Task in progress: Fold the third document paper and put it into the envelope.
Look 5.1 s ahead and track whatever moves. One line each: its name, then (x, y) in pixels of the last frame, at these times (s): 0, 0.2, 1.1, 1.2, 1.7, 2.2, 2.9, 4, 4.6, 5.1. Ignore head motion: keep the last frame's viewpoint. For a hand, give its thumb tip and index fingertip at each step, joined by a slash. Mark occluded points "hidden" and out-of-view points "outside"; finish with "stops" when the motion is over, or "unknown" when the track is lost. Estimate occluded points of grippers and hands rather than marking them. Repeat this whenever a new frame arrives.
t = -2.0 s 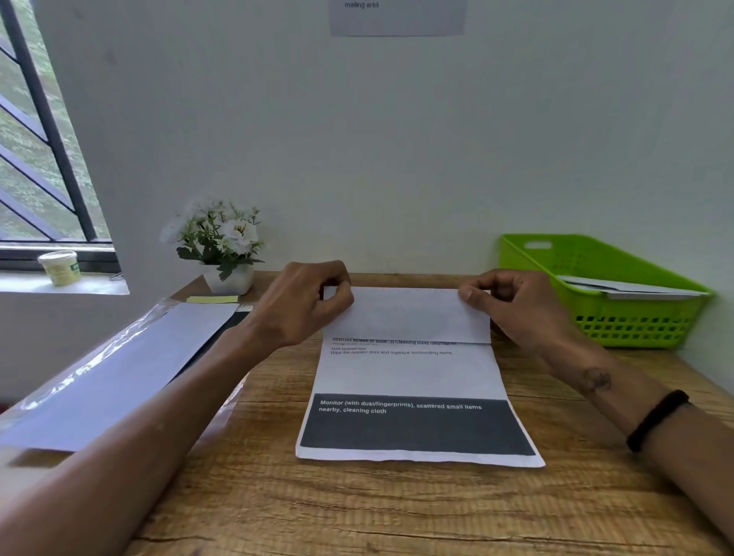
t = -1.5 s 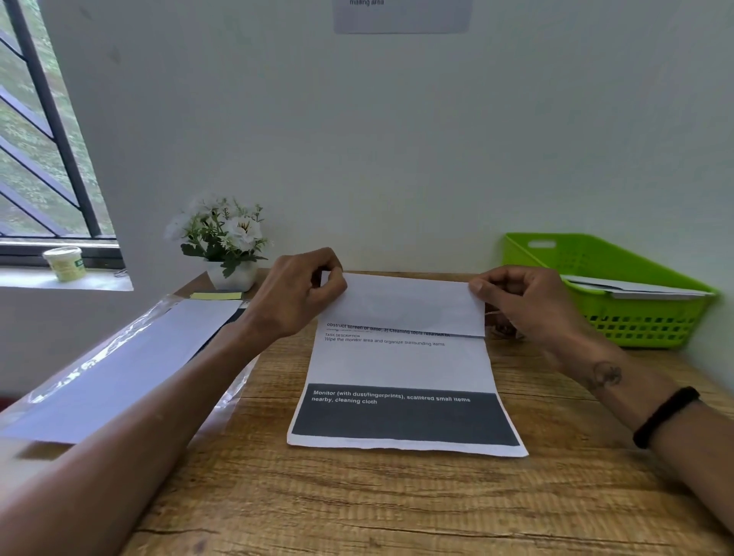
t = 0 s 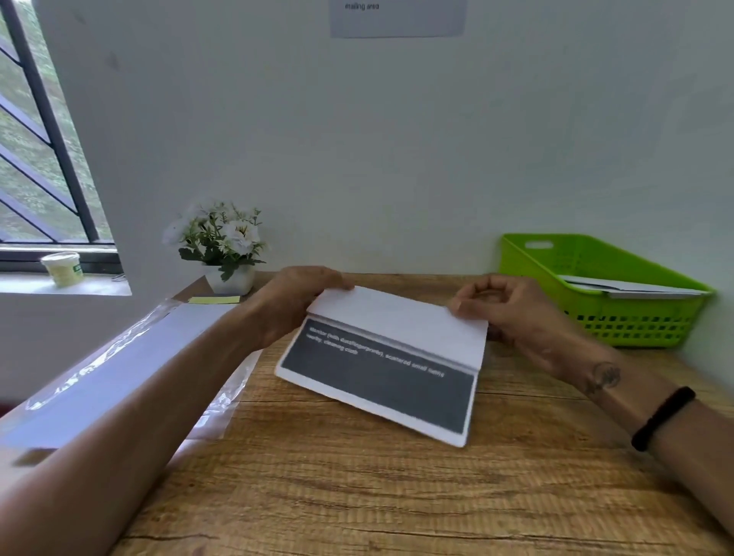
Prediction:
printed document paper: (388, 353) (394, 371) (404, 362) (407, 357) (401, 338) (388, 324) (403, 302) (413, 316) (403, 311) (378, 288)
left hand: (346, 283)/(353, 291) (383, 306)/(380, 282) (362, 295)/(361, 308) (355, 287)/(355, 302) (336, 272)/(339, 286) (325, 257)/(335, 270) (313, 253)/(348, 281) (402, 304)/(397, 297) (375, 281)/(370, 283) (341, 258)/(341, 265)
right hand: (451, 309)/(456, 300) (434, 332)/(433, 326) (447, 313)/(452, 318) (452, 305)/(456, 309) (465, 281)/(473, 291) (456, 317)/(453, 298) (469, 289)/(473, 276) (433, 307)/(428, 298) (445, 297)/(445, 295) (485, 264)/(486, 269)

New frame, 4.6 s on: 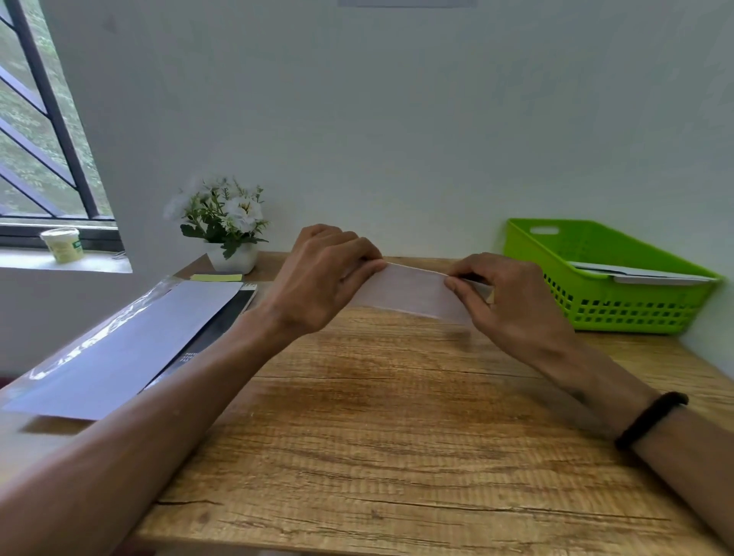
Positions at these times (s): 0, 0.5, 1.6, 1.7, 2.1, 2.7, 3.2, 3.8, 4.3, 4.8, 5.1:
printed document paper: (407, 291) (383, 268) (413, 296) (404, 310) (386, 325) (404, 297) (455, 219) (436, 247) (427, 260) (417, 287) (416, 297)
white envelope: (140, 342) (140, 342) (140, 342) (140, 342) (104, 346) (108, 344) (248, 280) (249, 280) (239, 279) (266, 288) (284, 296)
left hand: (380, 260)/(375, 262) (346, 236)/(346, 244) (255, 243)/(234, 249) (246, 268)/(195, 277) (239, 295)/(176, 290) (160, 270)/(162, 246) (303, 216)/(318, 220) (303, 219)/(324, 207) (294, 214)/(311, 186) (333, 235)/(353, 212) (350, 245)/(369, 221)
right hand: (451, 278)/(450, 275) (492, 245)/(493, 251) (464, 285)/(464, 271) (452, 298)/(452, 281) (432, 331)/(434, 302) (449, 309)/(452, 290) (502, 250)/(510, 231) (486, 266)/(490, 253) (471, 278)/(475, 265) (459, 293)/(459, 276) (439, 298)/(440, 279)

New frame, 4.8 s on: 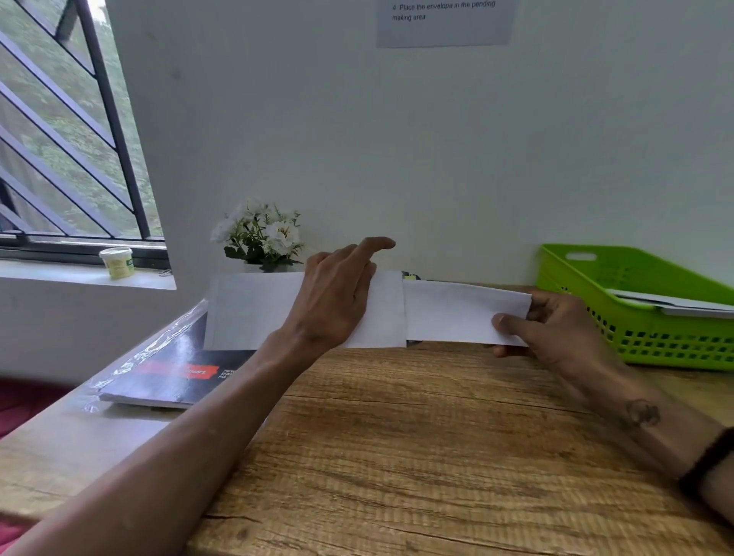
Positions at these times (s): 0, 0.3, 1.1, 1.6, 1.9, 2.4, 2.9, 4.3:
white envelope: (307, 311) (323, 319) (337, 313) (348, 317) (355, 315) (370, 315) (395, 312) (515, 468)
left hand: (368, 260)/(388, 237) (384, 270)/(403, 247) (399, 273)/(418, 250) (410, 276)/(430, 252) (412, 272)/(432, 249) (427, 276)/(446, 252) (456, 241)/(475, 205) (446, 339)/(438, 322)
right hand: (494, 320)/(493, 302) (473, 325)/(474, 305) (473, 322)/(475, 314) (446, 333)/(443, 309) (447, 329)/(443, 302) (446, 345)/(435, 317) (484, 304)/(493, 292) (456, 343)/(458, 319)

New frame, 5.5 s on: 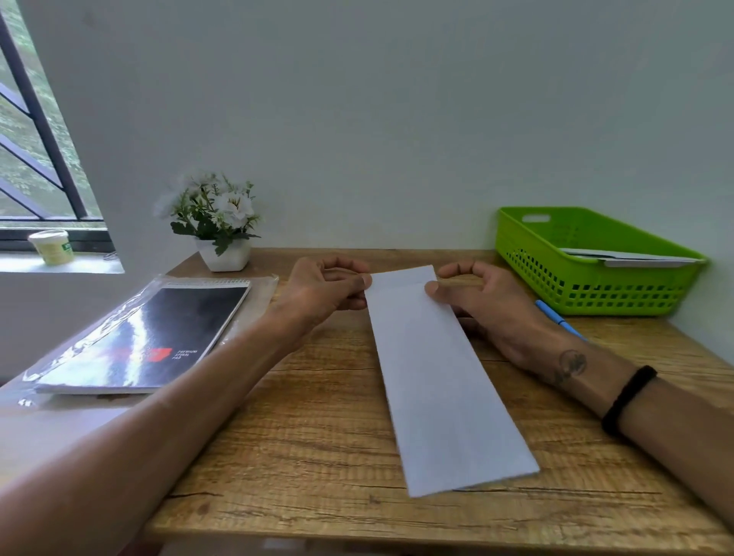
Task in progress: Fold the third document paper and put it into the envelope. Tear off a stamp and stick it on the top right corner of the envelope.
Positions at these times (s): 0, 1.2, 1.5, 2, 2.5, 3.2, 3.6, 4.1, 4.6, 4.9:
white envelope: (436, 373) (372, 375) (370, 341) (374, 339) (379, 351) (382, 343) stops
small roll of stamps: (508, 290) (508, 290) (508, 290) (508, 290) (508, 290) (495, 285) (424, 276) (420, 266) (421, 273) (423, 276)
left hand: (369, 281)/(365, 274) (369, 276)/(378, 273) (335, 262)/(336, 246) (328, 242)/(323, 243) (351, 263)/(321, 293) (365, 286)/(372, 266) (435, 291)/(422, 243) (413, 265)/(413, 251) (416, 267)/(416, 260) (421, 271)/(420, 263)
right hand: (425, 288)/(436, 275) (398, 294)/(396, 279) (414, 314)/(412, 278) (406, 322)/(402, 291) (396, 312)/(360, 312) (481, 296)/(486, 267) (418, 298)/(418, 248) (432, 280)/(435, 261) (439, 278)/(436, 272) (443, 279)/(446, 281)

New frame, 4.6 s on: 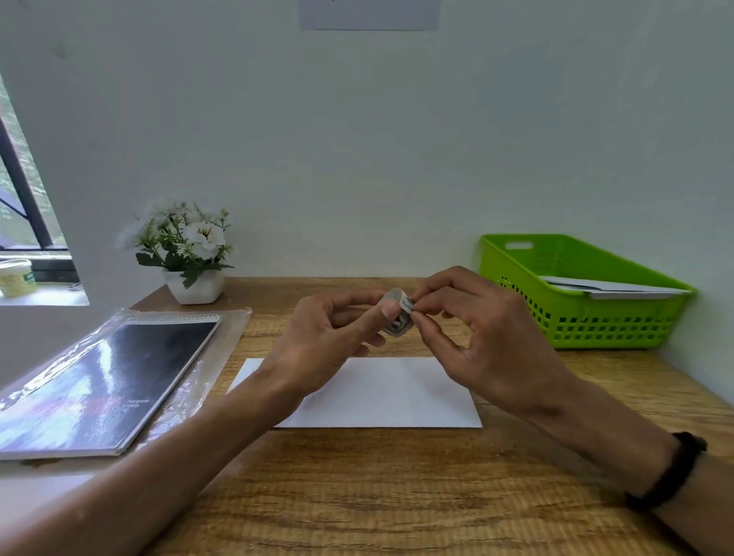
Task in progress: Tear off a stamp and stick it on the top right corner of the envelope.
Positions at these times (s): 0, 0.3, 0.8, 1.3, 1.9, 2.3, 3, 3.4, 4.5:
small roll of stamps: (396, 313) (398, 316) (400, 317) (399, 323) (394, 321) (424, 329) (494, 358) stops
small white and red stamp: hidden hidden (417, 305) (425, 300) (434, 299) (455, 266) (498, 249) (443, 275) (432, 288)
left hand: (392, 305)/(393, 295) (398, 309)/(398, 298) (398, 309)/(394, 296) (402, 318)/(397, 299) (406, 326)/(393, 298) (438, 338)/(433, 296) (494, 320)/(479, 300) (442, 272)/(448, 288) (419, 289)/(420, 288)
right hand: (417, 315)/(415, 309) (422, 316)/(425, 319) (427, 306)/(431, 307) (437, 297)/(438, 299) (443, 300)/(441, 308) (466, 266)/(469, 277) (506, 257)/(507, 263) (446, 285)/(453, 285) (445, 291)/(443, 286)

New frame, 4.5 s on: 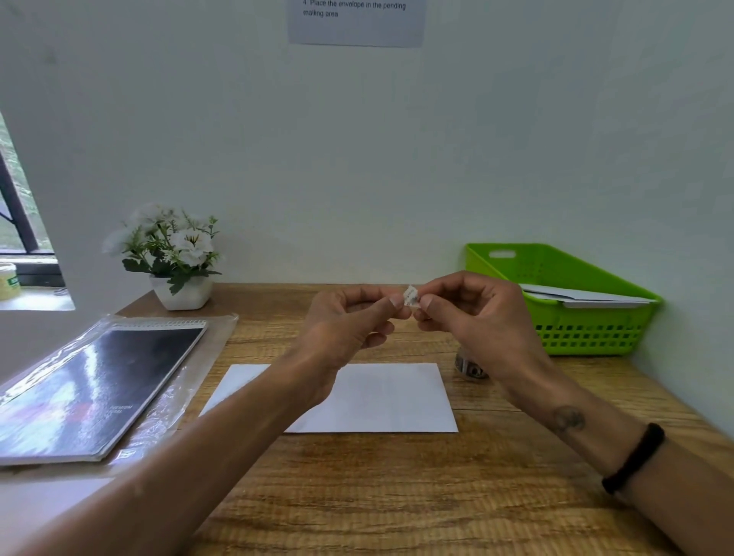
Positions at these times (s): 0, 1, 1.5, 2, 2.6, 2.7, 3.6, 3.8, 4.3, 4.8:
small white and red stamp: (412, 297) (413, 315) (424, 316) (426, 360) (428, 373) stops
left hand: (399, 298)/(401, 296) (408, 310)/(405, 302) (410, 313)/(407, 314) (420, 393)/(396, 374) (419, 366)/(393, 373) (424, 370)/(394, 374) (430, 373)/(412, 369) (430, 370)/(425, 361) (420, 367)/(426, 353) (395, 363)/(416, 356)
right hand: (425, 300)/(422, 295) (420, 326)/(425, 306) (426, 311)/(435, 300) (424, 363)/(435, 345) (428, 372)/(432, 358) (428, 371)/(432, 359) (422, 377)/(417, 369) (424, 377)/(421, 368) (447, 366)/(420, 360) (455, 373)/(421, 381)

